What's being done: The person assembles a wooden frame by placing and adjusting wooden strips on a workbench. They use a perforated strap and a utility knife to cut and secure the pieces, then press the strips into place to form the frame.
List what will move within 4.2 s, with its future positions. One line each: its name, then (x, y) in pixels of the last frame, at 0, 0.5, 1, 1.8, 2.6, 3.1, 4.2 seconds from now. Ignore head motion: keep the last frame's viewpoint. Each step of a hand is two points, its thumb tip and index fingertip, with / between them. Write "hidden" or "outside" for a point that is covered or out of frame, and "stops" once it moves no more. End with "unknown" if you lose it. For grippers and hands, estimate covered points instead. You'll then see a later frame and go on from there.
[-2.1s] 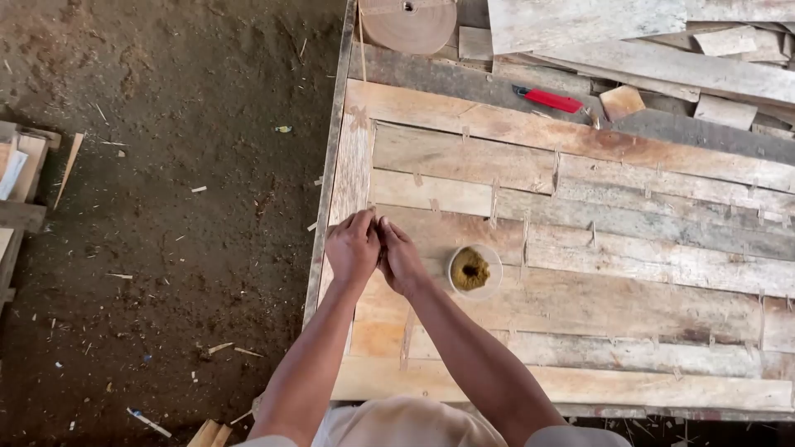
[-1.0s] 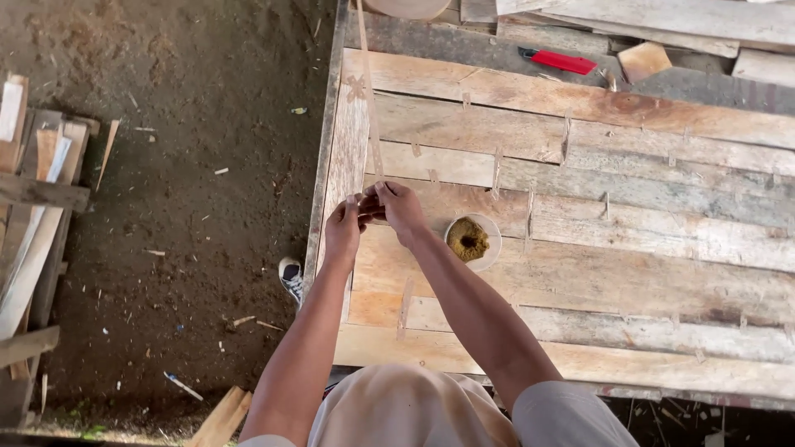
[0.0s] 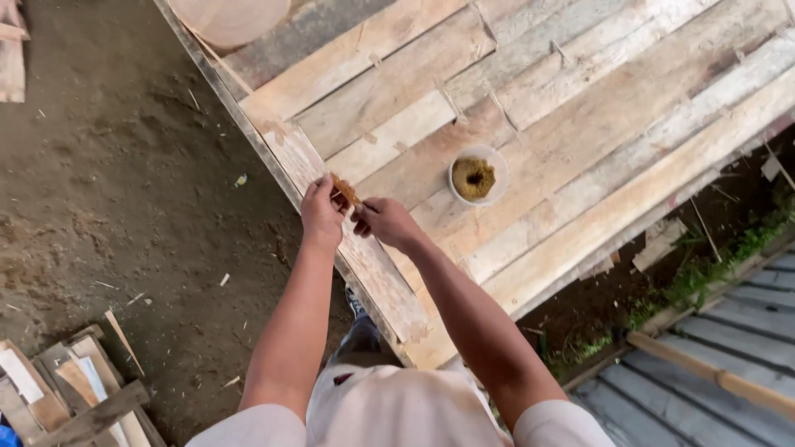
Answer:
perforated brown tape strip: (347, 191) (321, 147) (326, 113) (316, 181) (346, 243) (351, 246) (345, 210)
large roll of brown tape: (227, 12) (227, 12) outside outside hidden hidden hidden
left hand: (327, 172)/(328, 179) (215, 75)/(228, 84) (204, 28)/(214, 31) (246, 78)/(254, 77) (286, 148)/(279, 146) (294, 150)/(286, 151) (279, 102)/(272, 99)
right hand: (355, 205)/(354, 222) (362, 188)/(359, 207) (363, 160)/(355, 175) (383, 255)/(379, 270) (431, 321)/(430, 326) (433, 324)/(437, 326) (431, 318)/(435, 322)

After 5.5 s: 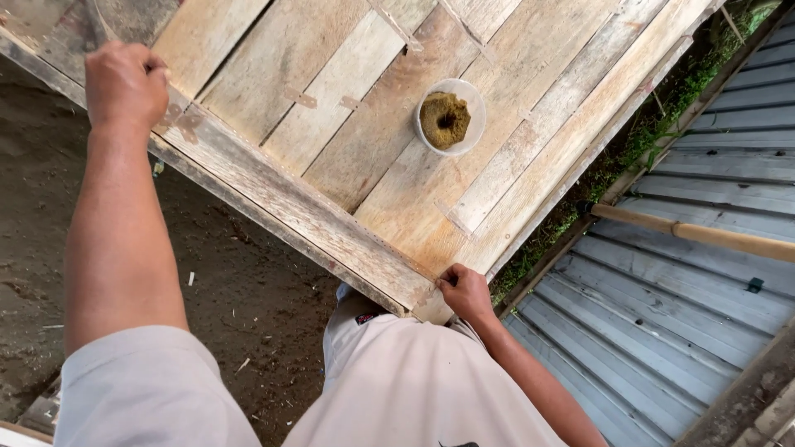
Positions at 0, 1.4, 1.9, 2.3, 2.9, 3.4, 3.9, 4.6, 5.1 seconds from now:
perforated brown tape strip: (304, 192) (321, 197) (319, 194) (321, 196) (323, 189) (345, 184) (355, 198) (353, 218) (372, 216)
left hand: (164, 72)/(159, 68) (122, 28)/outside (100, 81)/outside (117, 58)/(121, 26) (142, 78)/(147, 29) (474, 230)/(470, 216) (478, 203)/(475, 206) (435, 186)/(428, 185) (507, 160)/(479, 128)
right hand: (438, 281)/(440, 284) (439, 286)/(442, 287) (440, 287)/(441, 288) (440, 288)/(443, 289) (441, 283)/(445, 287) (487, 228)/(482, 220) (515, 192)/(508, 181) (490, 151)/(499, 148) (477, 114)/(481, 106)

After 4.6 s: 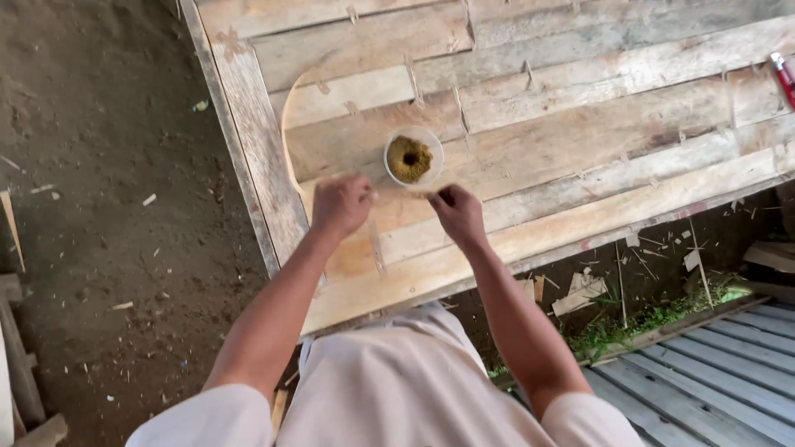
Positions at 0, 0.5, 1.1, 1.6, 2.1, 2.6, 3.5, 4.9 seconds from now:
perforated brown tape strip: (292, 174) (306, 180) (311, 169) (306, 168) (303, 177) (301, 180) (301, 178) (305, 170)
left hand: (369, 195)/(366, 193) (433, 207)/(424, 170) (438, 195)/(420, 168) (417, 198)/(405, 175) (415, 200)/(404, 172) (414, 198)/(403, 171) (415, 198)/(407, 172) (406, 185)/(413, 174)
right hand: (425, 195)/(435, 202) (433, 167)/(439, 165) (430, 168)/(444, 154) (411, 172)/(439, 129) (410, 169)/(432, 131) (422, 161)/(436, 122) (416, 173)/(422, 173) (432, 165)/(439, 165)

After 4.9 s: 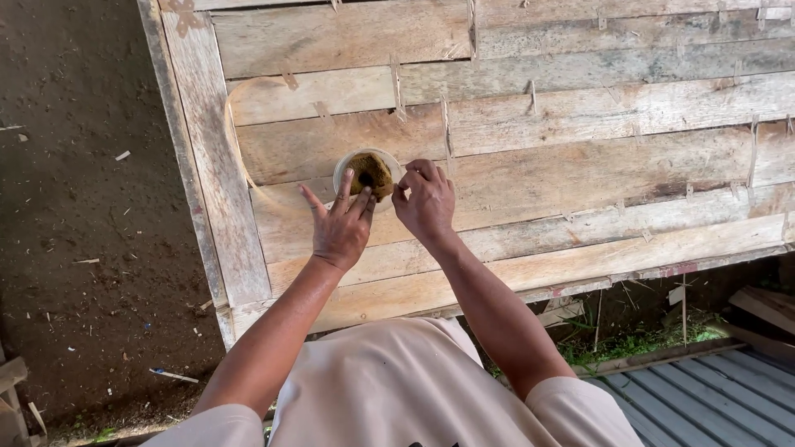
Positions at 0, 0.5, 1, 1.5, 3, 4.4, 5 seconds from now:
perforated brown tape strip: (248, 181) (245, 179) (261, 181) (331, 185) (385, 190) (474, 209) (476, 210)
right hand: (399, 190)/(405, 192) (404, 193)/(411, 194) (414, 195)/(422, 197) (465, 199)/(471, 201) (408, 196)/(413, 195) (407, 189)/(410, 181) (408, 200)/(413, 198)

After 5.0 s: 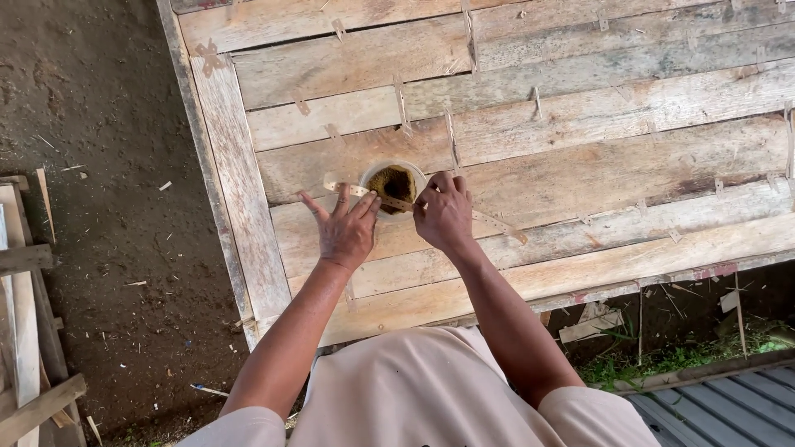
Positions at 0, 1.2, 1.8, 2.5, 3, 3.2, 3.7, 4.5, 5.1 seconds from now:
perforated brown tape strip: (484, 216) (476, 212) (459, 176) (492, 161) (497, 180) (508, 180) (529, 185) (475, 189) (484, 199)
left hand: (372, 212)/(381, 201) (367, 218)/(380, 200) (367, 219)/(379, 199) (367, 217)/(380, 198) (367, 216)/(380, 200) (368, 216)/(378, 200) (363, 215)/(371, 201) (384, 247)/(387, 218) (403, 237)/(384, 200)
right hand: (417, 210)/(422, 208) (494, 210)/(499, 208) (450, 194)/(473, 159) (440, 192)/(441, 181) (432, 201)/(437, 200) (449, 203)/(454, 202) (479, 211)/(482, 210) (442, 230)/(446, 231) (452, 239)/(456, 241)

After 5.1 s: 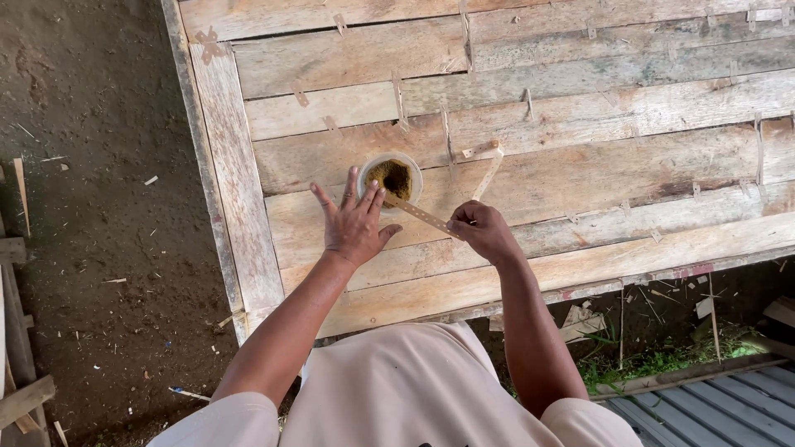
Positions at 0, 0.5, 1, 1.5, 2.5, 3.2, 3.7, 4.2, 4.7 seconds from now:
perforated brown tape strip: (482, 189) (486, 216) (486, 227) (489, 197) (495, 192) (466, 237) (334, 292) (237, 308) (218, 200)
left hand: (402, 225)/(384, 189) (399, 231)/(389, 188) (409, 242)/(400, 197) (430, 221)/(415, 160) (431, 221)/(411, 173) (375, 192)/(366, 178) (313, 211)/(317, 216) (230, 206)/(231, 206) (185, 101)/(188, 102)
right hand: (450, 227)/(454, 230) (467, 230)/(470, 233) (477, 236)/(480, 240) (472, 220)/(475, 221) (462, 215)/(465, 221) (465, 256)/(468, 266) (326, 301)/(324, 308) (235, 316)/(239, 315) (224, 211)/(231, 218)

